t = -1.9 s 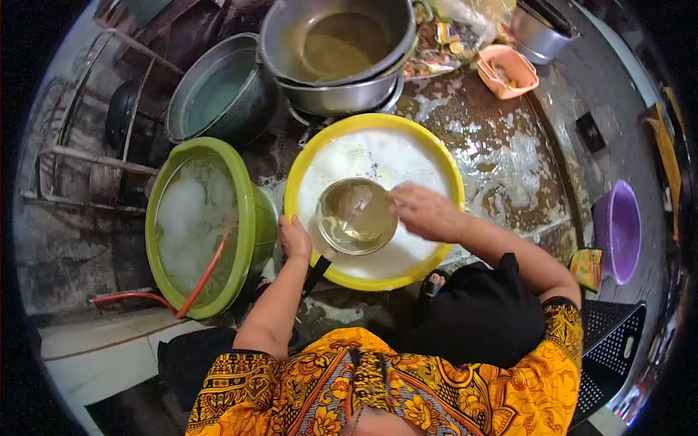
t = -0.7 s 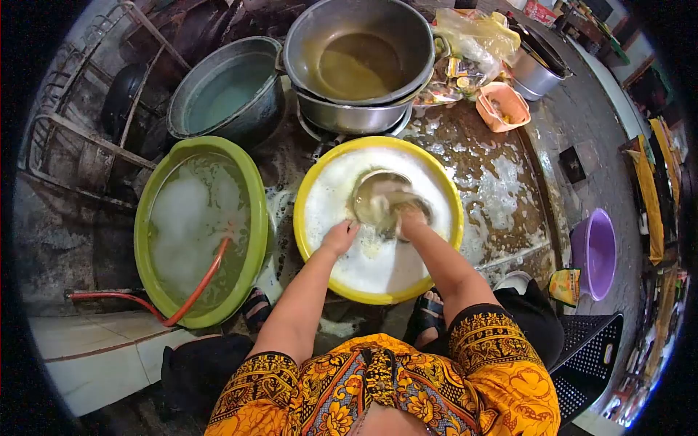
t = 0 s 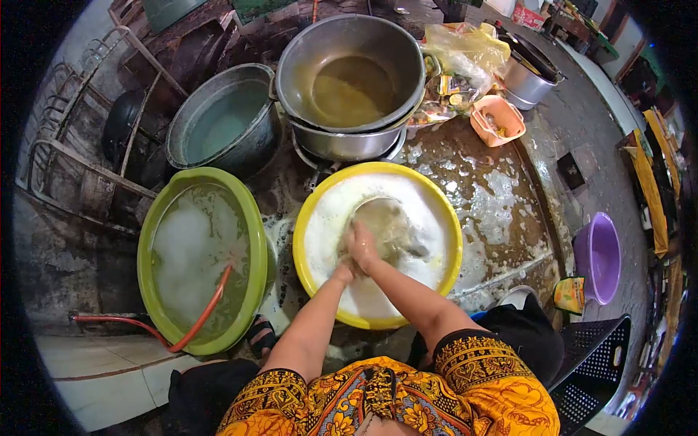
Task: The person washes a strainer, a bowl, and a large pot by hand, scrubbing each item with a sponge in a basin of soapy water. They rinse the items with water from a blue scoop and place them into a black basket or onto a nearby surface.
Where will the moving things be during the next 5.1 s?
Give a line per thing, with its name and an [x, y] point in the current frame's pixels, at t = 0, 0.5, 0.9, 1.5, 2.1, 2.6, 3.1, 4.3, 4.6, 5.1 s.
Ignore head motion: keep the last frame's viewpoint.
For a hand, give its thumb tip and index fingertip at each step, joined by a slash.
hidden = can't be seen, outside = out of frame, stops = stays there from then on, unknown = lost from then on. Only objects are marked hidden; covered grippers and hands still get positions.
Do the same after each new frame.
small metal saucepan with black handle: [380, 226] [375, 226] [370, 227] [374, 228] [364, 238] [350, 203] [372, 193] [460, 233] [455, 224] [457, 212]
yellow sponge: hidden hidden hidden hidden hidden hidden hidden [529, 234] [530, 200] [509, 224]
left hand: [361, 264]/[359, 258] [363, 263]/[357, 264] [355, 260]/[353, 267] [361, 261]/[358, 262] [347, 278]/[341, 270] [338, 270]/[329, 256] [337, 268]/[335, 255] [433, 270]/[421, 280] [433, 262]/[423, 273] [435, 257]/[427, 268]
right hand: [344, 238]/[344, 233] [357, 220]/[358, 205] [380, 216]/[382, 195] [397, 227]/[402, 215] [387, 221]/[386, 217] [389, 188]/[390, 189] [516, 208]/[511, 182] [502, 231]/[517, 219] [473, 205]/[487, 188] [480, 218]/[490, 215]

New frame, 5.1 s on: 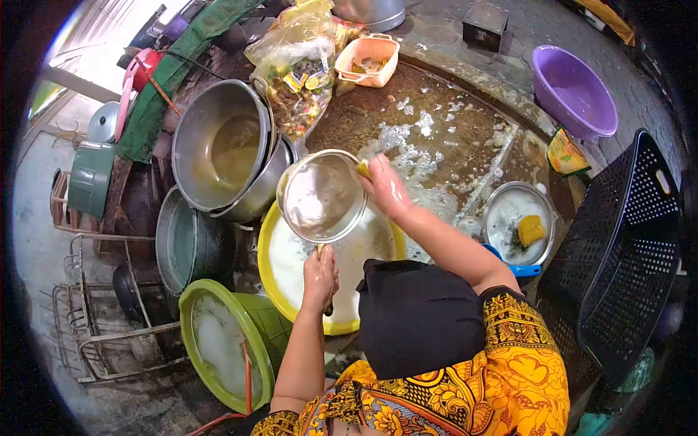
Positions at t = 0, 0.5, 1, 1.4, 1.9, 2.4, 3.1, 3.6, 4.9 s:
small metal saucepan with black handle: [323, 196] [360, 205] [332, 200] [332, 200] [331, 196] [304, 192] [243, 259] [176, 280] [216, 294]
yellow sponge: [364, 169] [298, 219] [359, 173] [369, 162] [371, 161] [372, 211] [469, 184] stops
left hand: [331, 247]/[332, 261] [350, 256]/[350, 271] [331, 251]/[332, 260] [334, 250]/[337, 261] [335, 246]/[335, 259] [315, 245]/[312, 249] [284, 287]/[284, 288] [234, 291]/[243, 282] [219, 322]/[226, 312]
right hand: [361, 177]/[367, 166] [323, 229]/[313, 223] [373, 187]/[374, 179] [379, 194]/[375, 183] [376, 188]/[371, 179] [380, 226]/[379, 219] [314, 263]/[322, 257] [217, 283]/[228, 286] [248, 287]/[235, 273]

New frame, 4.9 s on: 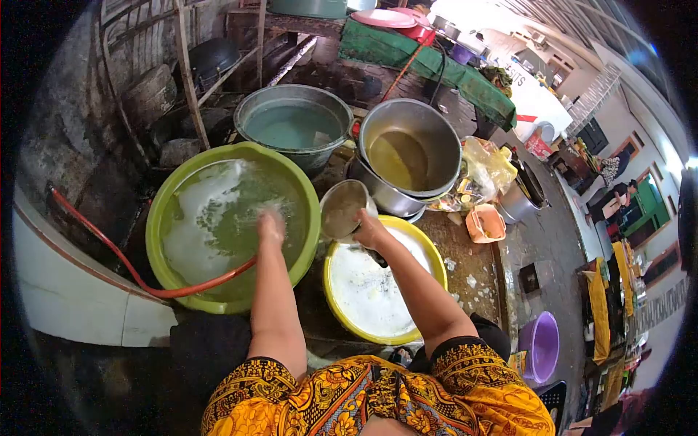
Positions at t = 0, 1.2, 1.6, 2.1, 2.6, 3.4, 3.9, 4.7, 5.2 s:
small metal saucepan with black handle: [348, 210] [345, 178] [258, 191] [248, 193] [248, 193] [248, 193] [248, 193] hidden hidden
large grey plastic basin: [409, 148] [409, 148] [409, 148] [409, 148] [408, 148] [425, 143] [453, 124] [448, 228] [453, 260]
left hand: [264, 205]/[273, 207] [259, 189]/[259, 192] [231, 196]/[228, 194] [312, 210]/[301, 195] [326, 220]/[320, 203] [327, 219]/[323, 203] [327, 219]/[322, 201] [368, 238]/[361, 229] [423, 248]/[418, 240]
right hand: [353, 235]/[357, 216] [357, 207]/[356, 202] [275, 234]/[275, 223] [387, 194]/[392, 185] [427, 182]/[429, 187] [468, 111]/[476, 117] [488, 103]/[494, 93] [520, 249]/[529, 241] [493, 337]/[491, 339]

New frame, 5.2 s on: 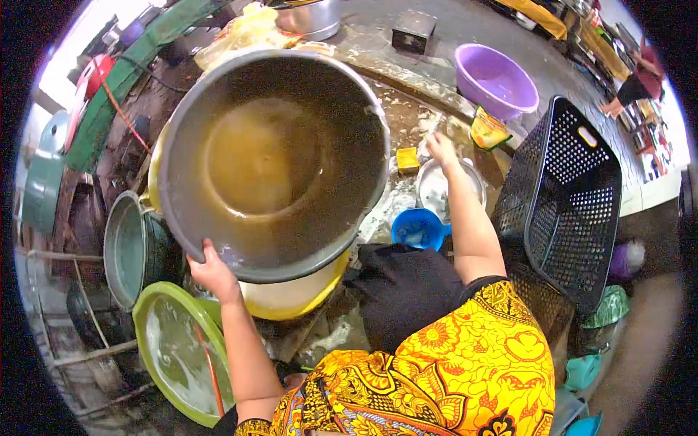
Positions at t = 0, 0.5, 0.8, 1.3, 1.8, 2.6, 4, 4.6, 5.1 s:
large grey plastic basin: [274, 163] [278, 148] [279, 146] [317, 117] [384, 128] stops
yellow sponge: [408, 159] [408, 159] [405, 158] [438, 159] [461, 184] [348, 182] [358, 84] [350, 144] [333, 151]
worn dark yellow sponge: hidden [467, 194] [467, 194] [467, 194] [465, 190] [353, 180] hidden [398, 141] hidden
left hand: [206, 239]/[201, 237] [215, 215]/[205, 209] [220, 210]/[208, 206] [253, 161]/[244, 160] [333, 144]/[322, 132] [327, 130]/[319, 120] [327, 157]/[320, 136] [330, 158]/[326, 134] [336, 143]/[325, 132]
right hand: [423, 142]/[426, 143] [429, 164]/[429, 159] [400, 170]/[400, 165] [435, 164]/[440, 157] [455, 191]/[461, 180] [352, 188]/[355, 179] [344, 89]/[359, 81] [355, 148]/[357, 142] [331, 137]/[321, 140]

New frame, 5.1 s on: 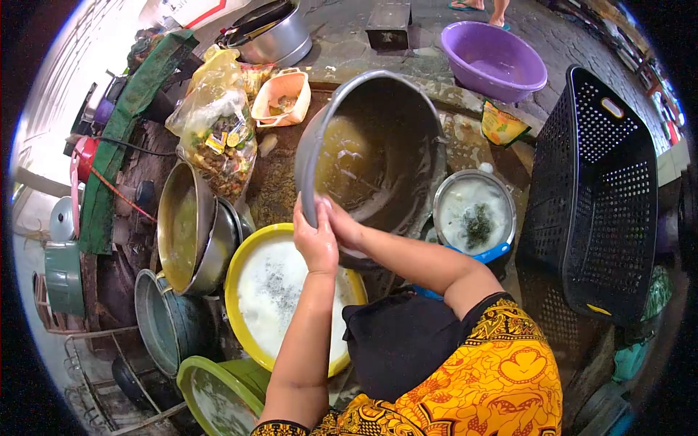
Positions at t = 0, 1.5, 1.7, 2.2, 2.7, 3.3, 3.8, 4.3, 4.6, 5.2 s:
large grey plastic basin: [371, 167] [377, 160] [371, 164] [331, 162] [326, 153] [357, 168] [352, 178] [343, 185] [336, 192] [343, 226]
yellow sponge: [325, 207] [331, 205] [369, 235] [365, 224] [423, 149] [359, 67] [326, 129] [329, 210] [371, 119] [351, 141]
worn dark yellow sponge: hidden hidden hidden [362, 244] [414, 166] [350, 71] [317, 136] [314, 217] [367, 120] [346, 142]
left hand: [320, 208]/[304, 196] [324, 222]/[308, 202] [316, 217]/[301, 202] [300, 206]/[275, 195] [365, 197]/[355, 195] [290, 166]/[303, 180] [282, 199]/[290, 196] [272, 218]/[273, 211] [273, 231]/[275, 225] [277, 271]/[285, 267]
right hand: [315, 196]/[308, 198] [325, 201]/[322, 201] [354, 244]/[356, 229] [359, 231]/[356, 208] [416, 156]/[416, 139] [343, 91]/[344, 71] [326, 149]/[320, 130] [336, 236]/[315, 227] [356, 125]/[365, 109] [340, 151]/[344, 135]

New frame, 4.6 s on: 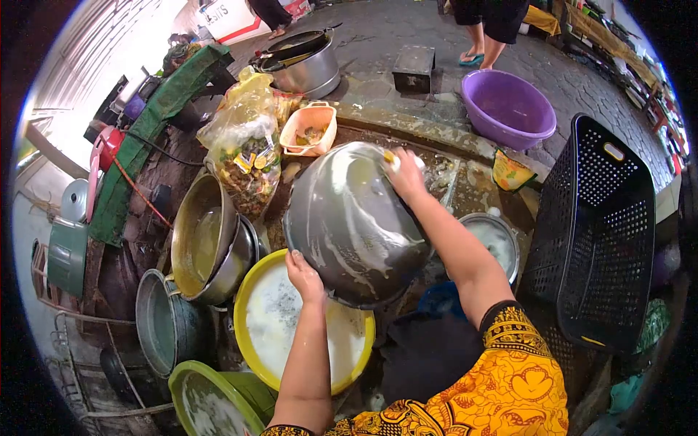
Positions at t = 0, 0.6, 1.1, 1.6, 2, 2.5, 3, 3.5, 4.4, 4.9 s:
large grey plastic basin: [358, 223] [360, 256] [346, 268] [352, 265] [350, 256] [342, 253] [346, 254] [345, 272] [317, 263] [319, 257]
yellow sponge: [395, 160] [375, 179] [317, 198] [325, 251] [336, 290] [332, 244] [338, 284] [342, 189] [348, 279] [293, 284]
worn dark yellow sponge: [393, 161] [372, 180] [313, 199] [321, 258] [334, 294] [328, 251] [332, 289] [339, 190] [342, 290] [288, 295]
left hand: [296, 252]/[297, 247] [293, 290]/[300, 288] [278, 298]/[285, 298] [279, 288]/[284, 288] [274, 277]/[279, 278] [275, 281]/[282, 281] [282, 293]/[289, 293] [277, 303]/[282, 302] [273, 309]/[280, 299] [265, 303]/[266, 298]
right hand: [381, 165]/[390, 151] [364, 186]/[369, 173] [313, 216]/[310, 200] [328, 268]/[320, 244] [349, 314]/[336, 311] [344, 266]/[329, 249] [346, 306]/[334, 300] [333, 200]/[340, 193] [355, 292]/[346, 275] [305, 305]/[286, 297]

